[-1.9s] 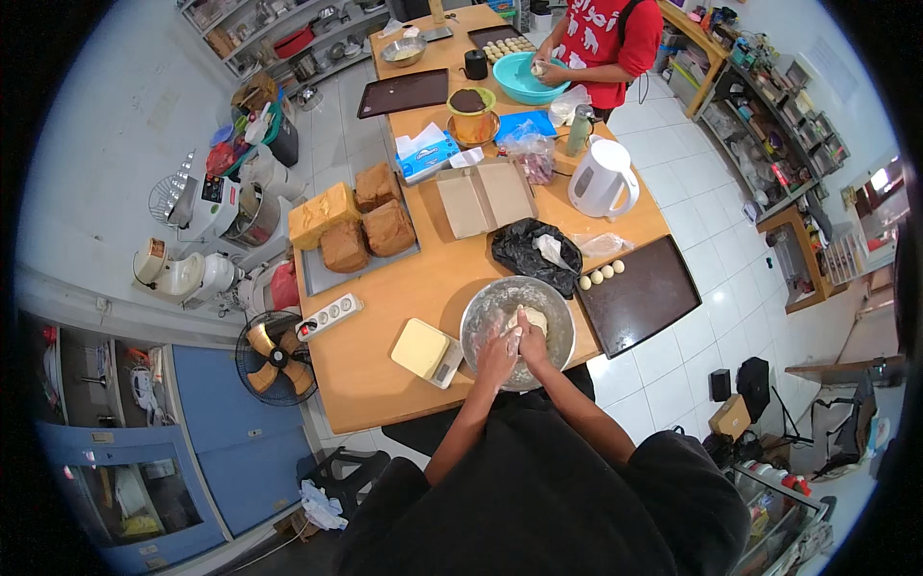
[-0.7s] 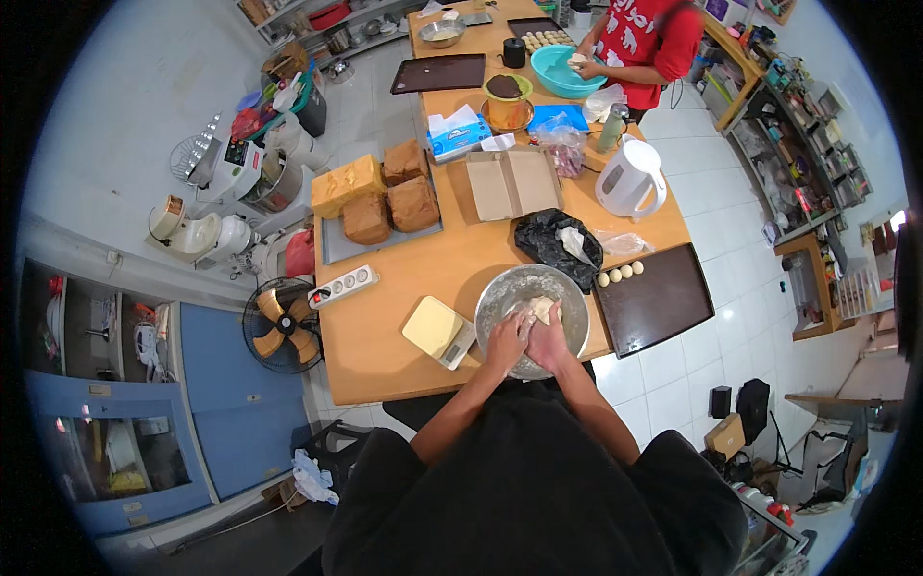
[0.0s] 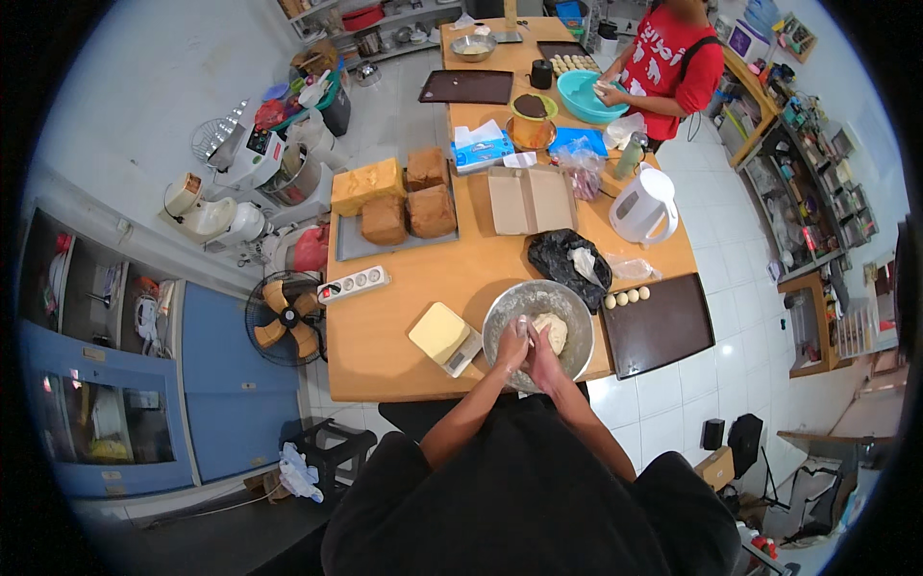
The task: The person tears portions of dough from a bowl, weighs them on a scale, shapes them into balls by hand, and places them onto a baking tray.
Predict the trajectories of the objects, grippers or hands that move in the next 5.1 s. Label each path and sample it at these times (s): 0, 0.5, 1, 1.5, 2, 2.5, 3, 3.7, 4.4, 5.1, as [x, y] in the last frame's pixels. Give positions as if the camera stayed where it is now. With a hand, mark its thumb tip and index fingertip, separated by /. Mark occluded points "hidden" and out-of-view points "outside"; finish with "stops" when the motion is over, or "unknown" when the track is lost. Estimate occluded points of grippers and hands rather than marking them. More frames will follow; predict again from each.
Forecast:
left hand: [525, 318]/[525, 322] [543, 339]/[544, 326] [519, 326]/[521, 335] [519, 325]/[534, 326] [519, 316]/[540, 328] [515, 319]/[536, 325] [502, 312]/[520, 326] [514, 323]/[522, 318] [517, 324]/[529, 326] [518, 330]/[533, 332]
right hand: [549, 325]/[522, 324] [550, 326]/[533, 325] [538, 330]/[519, 343] [535, 330]/[534, 324] [535, 321]/[531, 318] [526, 335]/[524, 327] [535, 337]/[532, 321] [564, 329]/[527, 329] [566, 333]/[528, 332] [552, 330]/[548, 338]

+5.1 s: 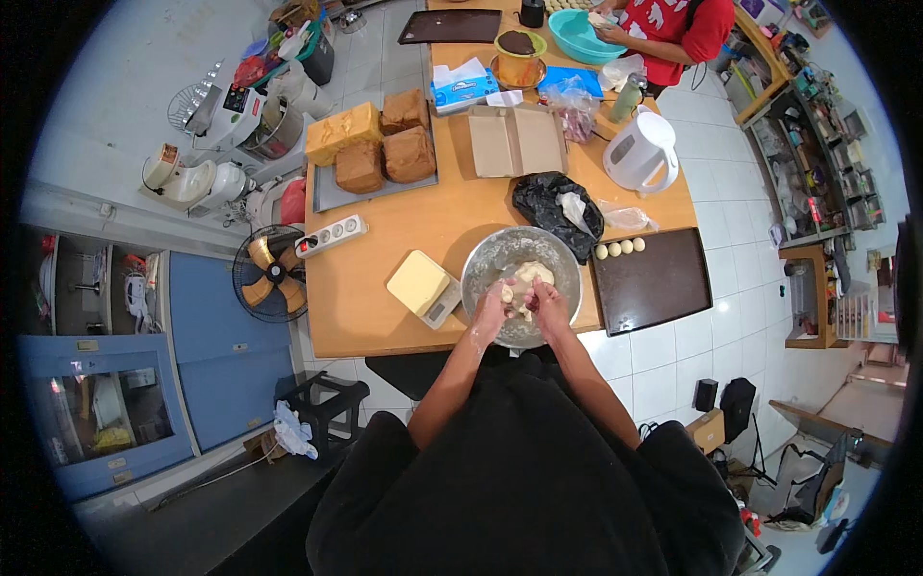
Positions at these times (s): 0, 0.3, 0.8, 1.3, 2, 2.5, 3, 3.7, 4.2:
small dough portion: [508, 294] [526, 295] [542, 286] [539, 273] [532, 296] [534, 300] [526, 300] [514, 299] [509, 297]
left hand: [500, 279]/[516, 282] [507, 276]/[535, 280] [528, 278]/[542, 270] [526, 268]/[541, 259] [522, 285]/[538, 281] [519, 293]/[534, 299] [526, 287]/[526, 270] [503, 280]/[510, 282] [504, 285]/[502, 276]
right hand: [537, 280]/[532, 289] [534, 289]/[532, 295] [547, 283]/[548, 282] [541, 277]/[539, 272] [533, 289]/[535, 292] [549, 276]/[538, 288] [539, 292]/[533, 279] [521, 287]/[507, 286] [517, 284]/[503, 284]

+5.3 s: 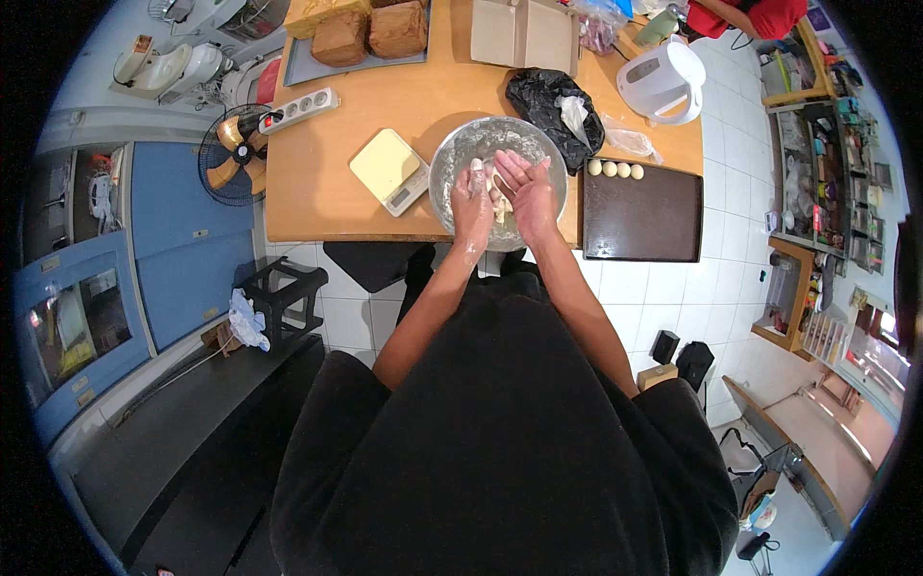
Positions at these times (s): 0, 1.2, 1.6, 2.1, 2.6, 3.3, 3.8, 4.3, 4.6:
small dough portion: [487, 183] [492, 134] [482, 161] [492, 184] [480, 186] [501, 166] [519, 149] [533, 121] [517, 140]
left hand: [483, 167]/[492, 174] [483, 111]/[501, 117] [479, 141]/[500, 143] [489, 153]/[505, 172] [464, 160]/[482, 165] [473, 143]/[469, 117] [473, 138]/[464, 112] [472, 135]/[469, 107] [488, 143]/[488, 128]
right hand: [547, 159]/[509, 153] [513, 139]/[500, 121] [474, 166]/[533, 122] [486, 199]/[499, 165] [487, 192]/[505, 149] [493, 159]/[478, 157] [517, 153]/[512, 138] [544, 126]/[520, 114] [542, 136]/[512, 128]

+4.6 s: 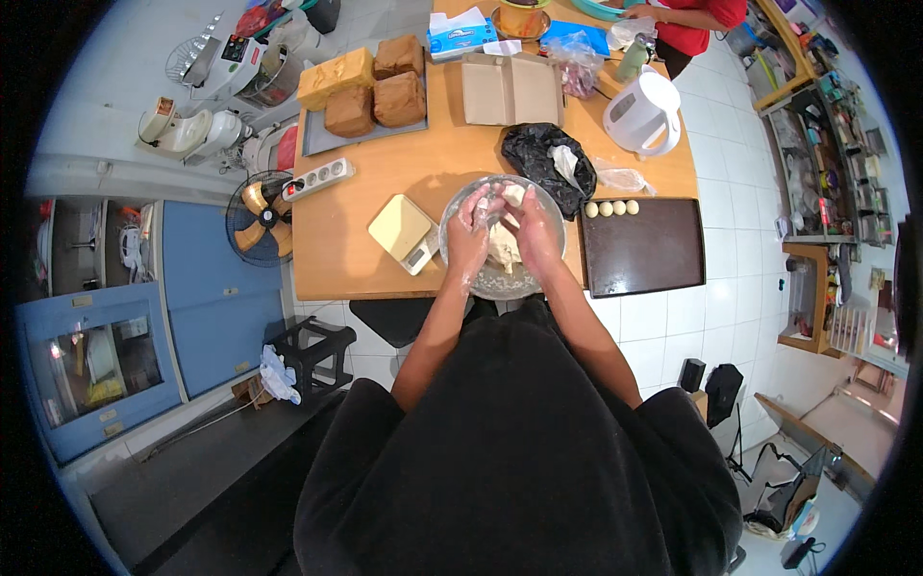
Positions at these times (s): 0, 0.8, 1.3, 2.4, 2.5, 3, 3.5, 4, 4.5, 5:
small dough portion: [513, 194] [501, 208] [492, 216] [480, 227] [493, 223] hidden hidden hidden hidden hidden
left hand: [487, 201]/[487, 187] [475, 197]/[486, 197] [489, 196]/[503, 186] [467, 206]/[489, 218] [474, 202]/[501, 208] [485, 181]/[484, 158] [493, 190]/[481, 173] [481, 202]/[505, 191] [496, 197]/[499, 189] [478, 204]/[502, 195]
right hand: [534, 188]/[508, 184] [516, 212]/[512, 192] [533, 206]/[529, 210] [514, 209]/[496, 205] [518, 200]/[486, 201] [496, 178]/[471, 182] [505, 177]/[482, 173] [489, 205]/[486, 185] [501, 190]/[469, 197] [486, 208]/[482, 196]

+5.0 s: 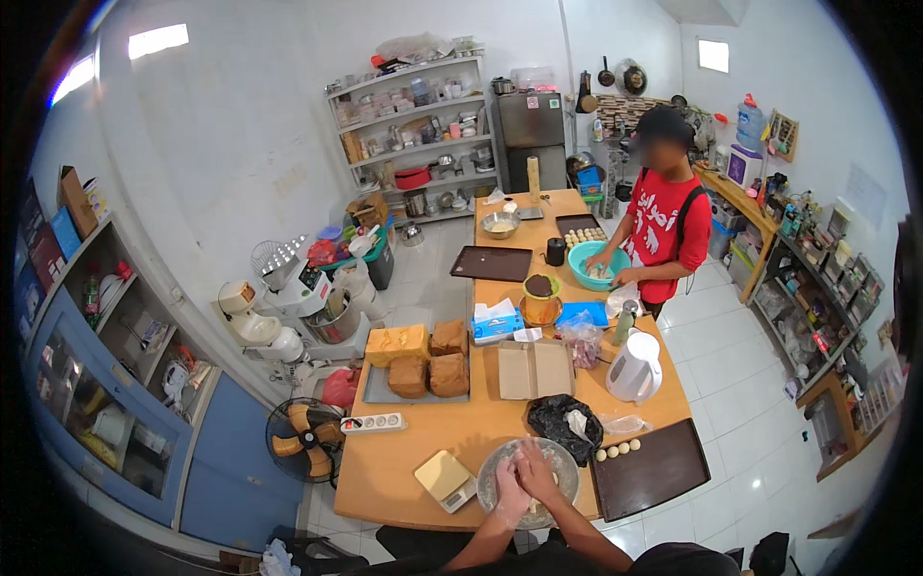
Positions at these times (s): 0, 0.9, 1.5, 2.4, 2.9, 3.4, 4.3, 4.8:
left hand: [511, 456]/[530, 448] [536, 455]/[540, 442] [543, 448]/[545, 438] [533, 461]/[538, 453] [537, 461]/[538, 449] [534, 458]/[533, 454] [538, 466]/[542, 458] [544, 469]/[549, 460]
right hand: [517, 459]/[513, 450] [534, 444]/[514, 443] [534, 440]/[508, 435] [519, 464]/[502, 453] [531, 458]/[507, 454] [537, 453]/[510, 452] [534, 462]/[510, 460] [547, 462]/[530, 458]

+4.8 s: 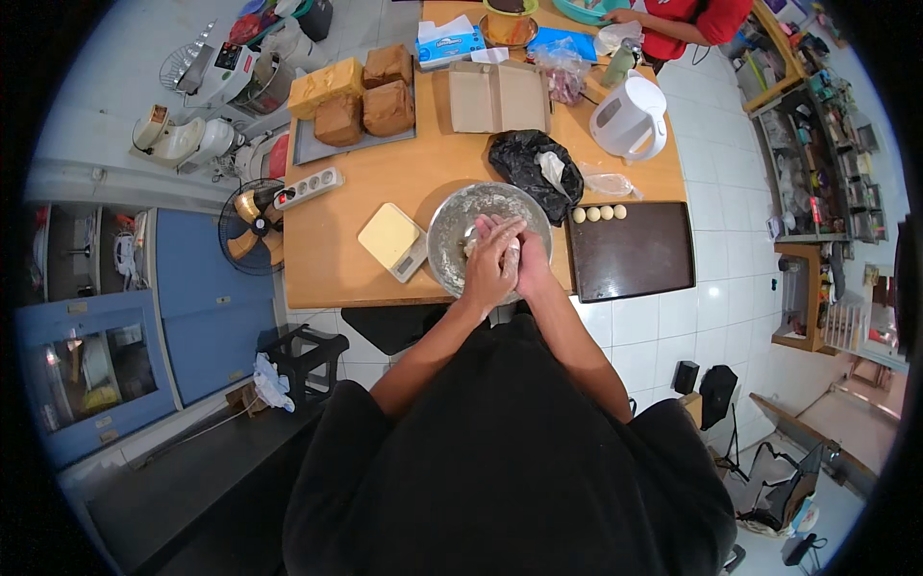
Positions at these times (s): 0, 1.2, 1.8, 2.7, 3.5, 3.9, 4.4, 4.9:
small dough portion: hidden [486, 240] [465, 234] [455, 230] [466, 226] [459, 240] hidden hidden
left hand: [507, 232]/[513, 220] [473, 216]/[493, 224] [460, 235]/[459, 207] [433, 219]/[443, 196] [424, 226]/[451, 189] [416, 218]/[446, 196] [482, 211]/[478, 173] [531, 252]/[542, 202]
right hand: [511, 220]/[489, 213] [501, 212]/[494, 219] [479, 222]/[458, 220] [474, 206]/[452, 201] [479, 196]/[457, 185] [494, 192]/[468, 177] [507, 185]/[450, 175] unknown

